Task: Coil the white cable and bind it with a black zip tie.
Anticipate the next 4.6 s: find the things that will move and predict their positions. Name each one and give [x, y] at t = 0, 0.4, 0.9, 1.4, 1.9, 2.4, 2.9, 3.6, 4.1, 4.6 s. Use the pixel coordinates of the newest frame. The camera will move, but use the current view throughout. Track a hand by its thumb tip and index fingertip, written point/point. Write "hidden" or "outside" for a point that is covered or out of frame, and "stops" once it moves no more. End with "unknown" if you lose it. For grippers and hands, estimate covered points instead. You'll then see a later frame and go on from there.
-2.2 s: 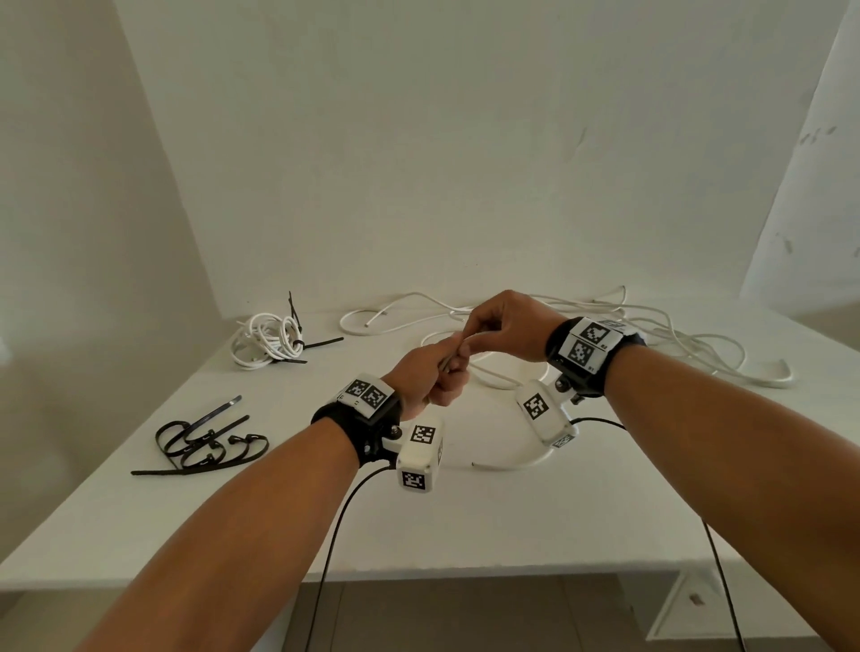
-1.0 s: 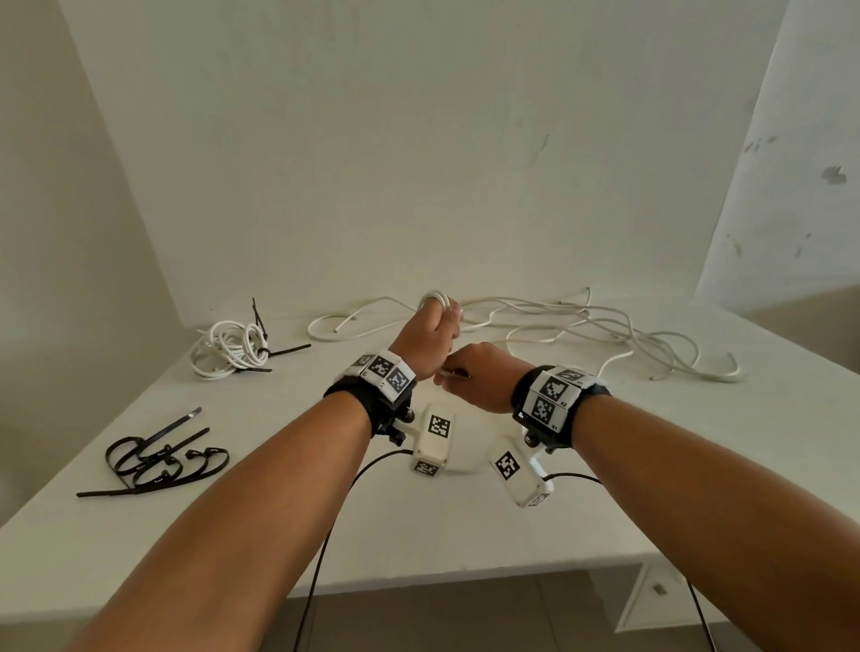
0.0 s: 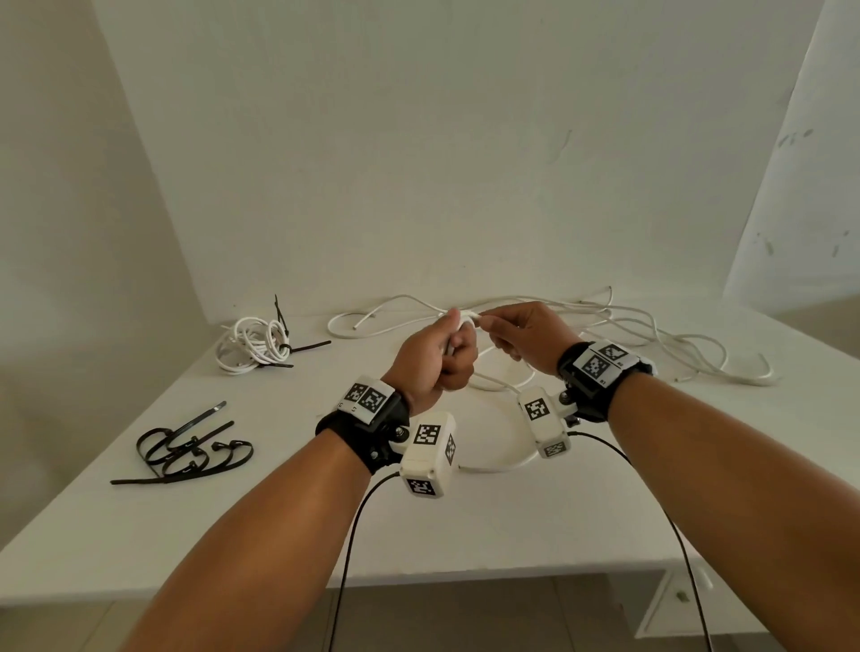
white cable: [465, 327] [448, 292] [429, 310] [458, 340] [460, 321] [420, 297] [450, 341] [439, 353] [394, 353] [236, 387]
left hand: [459, 308]/[455, 345] [438, 261]/[450, 300] [454, 307]/[445, 338] [466, 325]/[445, 356] [448, 273]/[438, 314] [437, 285]/[439, 316] [458, 293]/[457, 350] [438, 265]/[446, 345] [385, 294]/[391, 321] [221, 343]/[207, 363]
right hand: [477, 317]/[476, 336] [464, 317]/[463, 347] [439, 367]/[438, 371] [472, 327]/[473, 327] [473, 316]/[458, 327] [449, 365]/[453, 390] [448, 353]/[449, 354] [439, 324]/[441, 322] [401, 308]/[404, 316] [296, 387]/[297, 393]

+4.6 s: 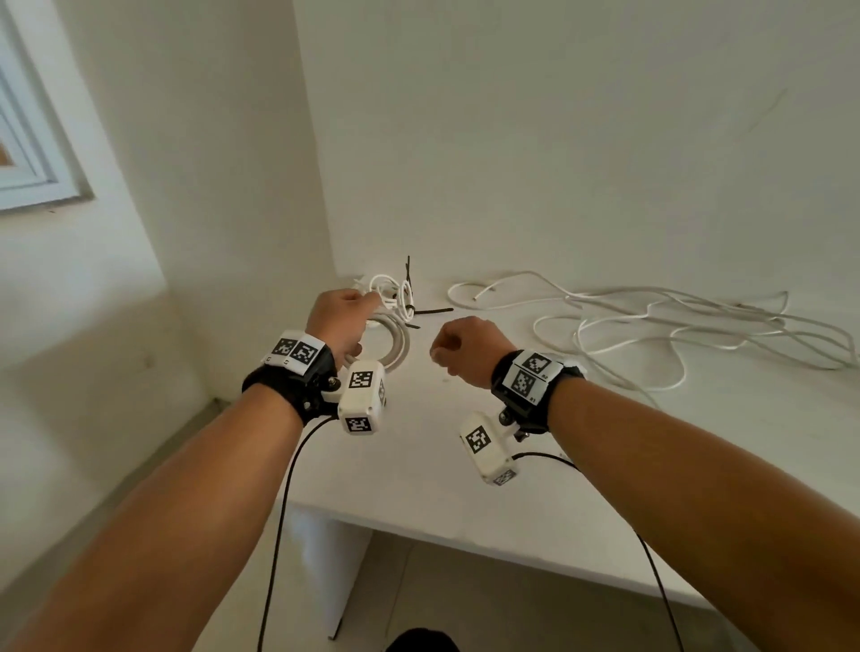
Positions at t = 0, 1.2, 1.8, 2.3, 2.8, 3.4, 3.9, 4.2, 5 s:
white cable: [383, 340] [327, 348] [520, 369] [583, 382] [595, 369] [588, 368] [583, 369] stops
black zip tie: hidden [387, 323] [544, 322] [606, 327] [618, 328] [609, 321] [618, 329] [621, 323] [608, 321]
left hand: [374, 296]/[363, 313] [318, 310]/[306, 322] [530, 313]/[523, 338] [578, 331]/[586, 333] [571, 312]/[585, 330] [575, 312]/[587, 320] [596, 311]/[594, 328] [592, 307]/[595, 333] [583, 312]/[596, 331]
right hand: [436, 349]/[435, 355] [397, 337]/[392, 327] [537, 339]/[530, 340] [593, 322]/[574, 348] [586, 345]/[598, 318] [584, 335]/[602, 331] [598, 311]/[613, 313] [600, 306]/[615, 305] [604, 308]/[592, 313]

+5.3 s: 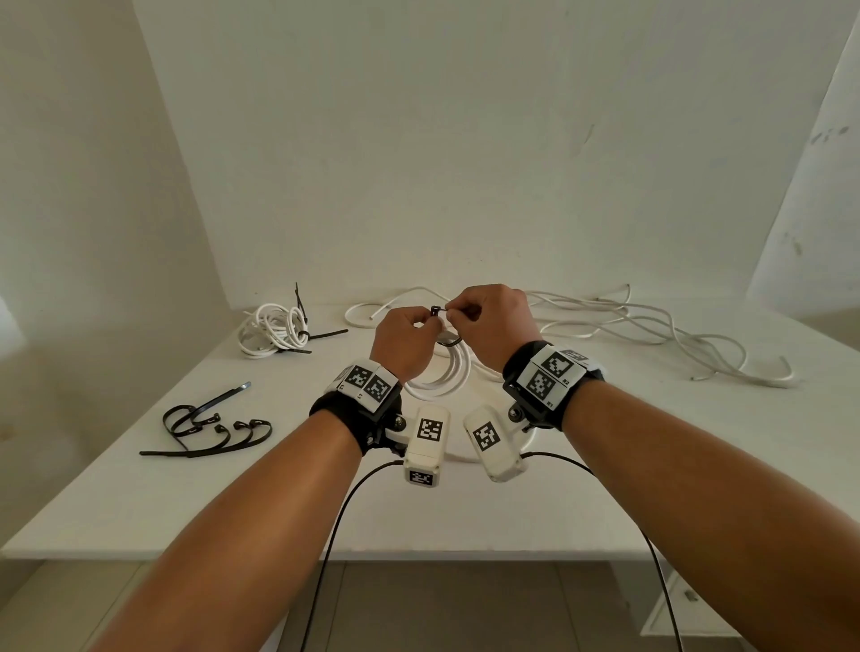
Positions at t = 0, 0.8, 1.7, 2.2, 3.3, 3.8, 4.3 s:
white cable: [438, 368] [438, 372] [451, 379] [457, 373] [431, 387] [361, 371] [266, 304]
black zip tie: [442, 324] [458, 342] [452, 341] [461, 329] [439, 306] [358, 329] [255, 259]
left hand: [435, 319]/[446, 332] [452, 323]/[454, 346] [451, 327]/[463, 345] [448, 314]/[465, 355] [436, 326]/[429, 355] [363, 322]/[368, 348] [258, 293]/[275, 284]
right hand: [455, 308]/[447, 313] [461, 319]/[459, 328] [449, 312]/[456, 327] [462, 300]/[462, 313] [432, 301]/[433, 313] [389, 322]/[382, 343] [326, 404]/[379, 369]

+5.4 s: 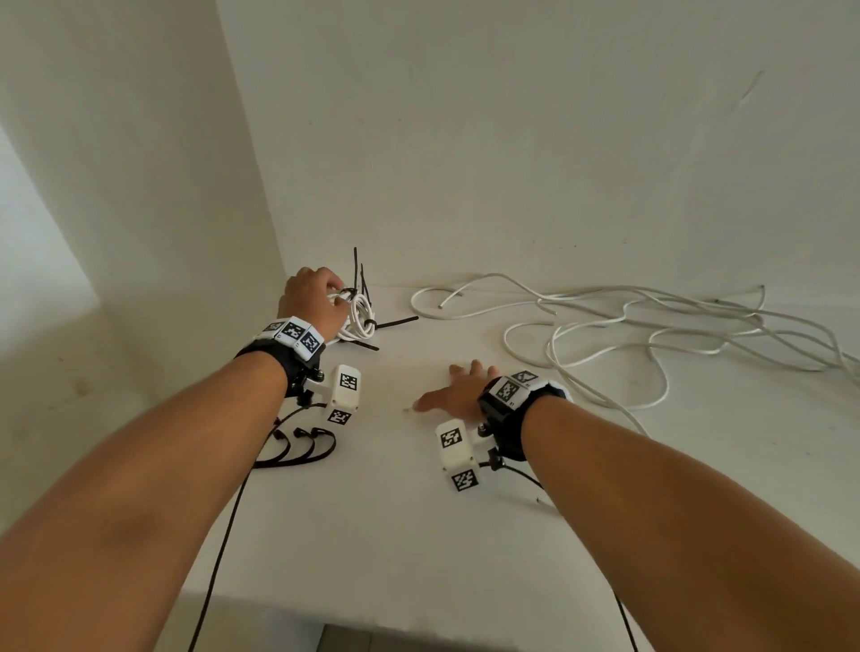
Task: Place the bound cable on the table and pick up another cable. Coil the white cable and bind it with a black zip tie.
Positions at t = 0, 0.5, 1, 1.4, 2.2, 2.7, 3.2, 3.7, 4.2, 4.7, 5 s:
white cable: [562, 359] [562, 359] [567, 369] [611, 357] [588, 331] [559, 339] [557, 340] [557, 293] [502, 319] [467, 346] [515, 339]
left hand: [342, 301]/[342, 293] [542, 406]/[538, 404] [609, 507]/[614, 493] [622, 411]/[653, 419] [637, 249]/[661, 269] [584, 345]/[575, 367] [568, 355]/[554, 394] [588, 299]/[630, 324] [496, 232]/[516, 238] [491, 306]/[469, 284] [528, 329]/[525, 370]
right hand: [413, 405]/[453, 371] [685, 405]/[680, 419] [723, 469]/[735, 440] [680, 403]/[699, 332] [627, 367]/[608, 387] [593, 382]/[596, 385] [601, 352]/[615, 354] [597, 312]/[592, 367] [550, 373]/[525, 386] [544, 398]/[533, 407] [556, 346]/[550, 371]

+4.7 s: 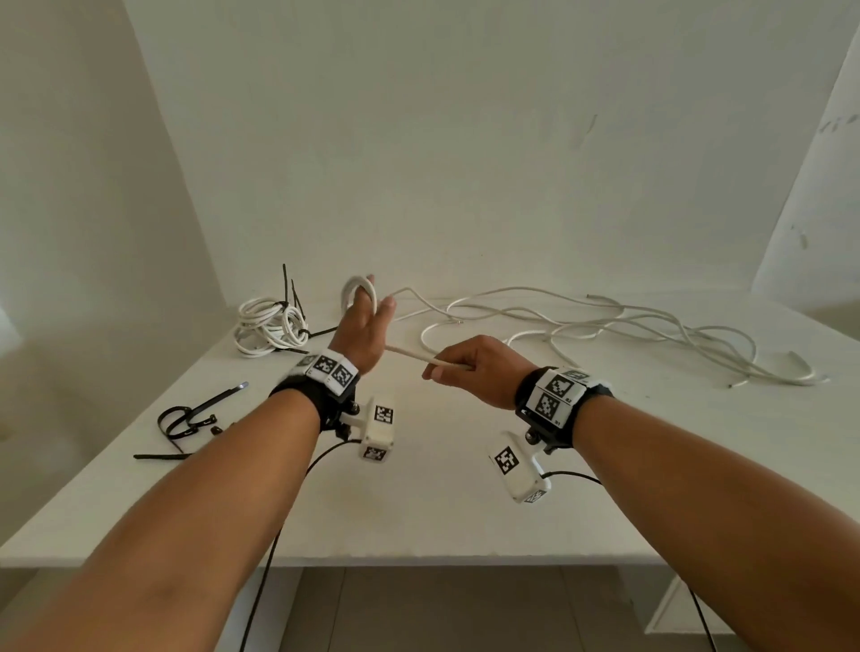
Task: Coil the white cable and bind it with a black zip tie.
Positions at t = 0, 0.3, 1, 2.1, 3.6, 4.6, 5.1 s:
white cable: [390, 344] [428, 334] [449, 331] [408, 307] [445, 317] [432, 305] [451, 337]
left hand: [392, 301]/[377, 286] [420, 316]/[426, 351] [423, 300]/[430, 327] [398, 252]/[390, 241] [425, 270]/[436, 305] [450, 301]/[443, 311] [458, 301]/[457, 354]
right hand: [431, 366]/[425, 375] [430, 320]/[431, 342] [455, 307]/[443, 336] [443, 350]/[434, 371] [483, 315]/[476, 339] [447, 365]/[451, 385] [446, 358]/[448, 359]

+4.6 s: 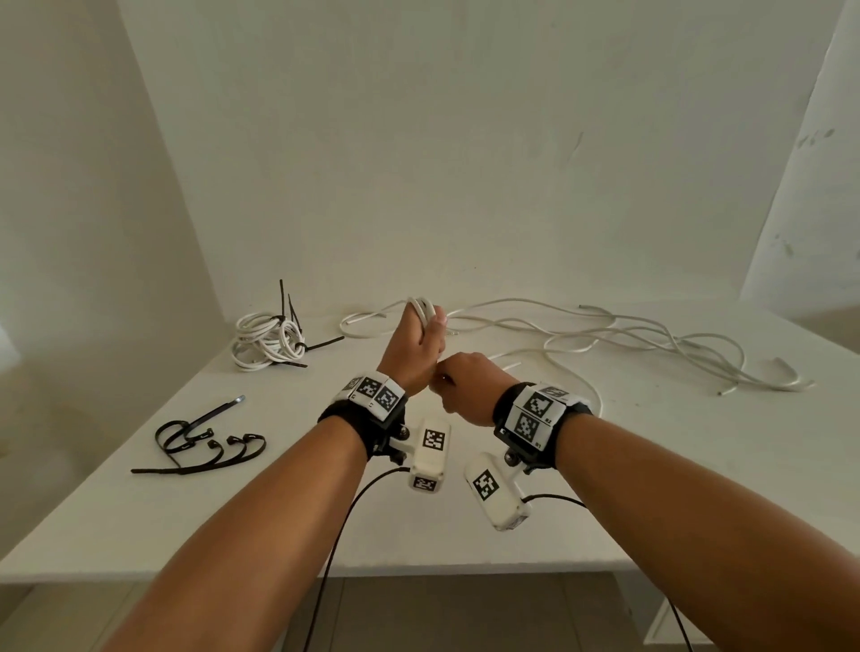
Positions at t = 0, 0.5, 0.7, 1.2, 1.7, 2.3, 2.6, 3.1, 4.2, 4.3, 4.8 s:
white cable: [425, 317] [443, 349] [444, 347] [460, 353] [443, 366] [392, 349] [314, 368] [169, 400] [259, 397] [294, 394] [444, 383]
black zip tie: [214, 413] [214, 413] [214, 413] [214, 413] [214, 413] [214, 413] [214, 413] [222, 409] [291, 353] [361, 367] [471, 345]
left hand: [442, 313]/[436, 324] [449, 313]/[449, 365] [448, 299]/[448, 365] [467, 295]/[459, 355] [435, 287]/[442, 346] [374, 313]/[385, 321] [295, 330]/[312, 340] [144, 367]/[165, 370] [248, 358]/[261, 368] [287, 352]/[300, 363] [448, 339]/[454, 357]
right hand: [440, 376]/[444, 396] [438, 370]/[440, 370] [442, 362]/[447, 356] [446, 343]/[453, 330] [446, 322]/[436, 329] [407, 315]/[402, 322] [328, 336]/[323, 344] [242, 398]/[232, 407] [303, 350]/[296, 348] [329, 357]/[322, 343] [455, 311]/[452, 315]

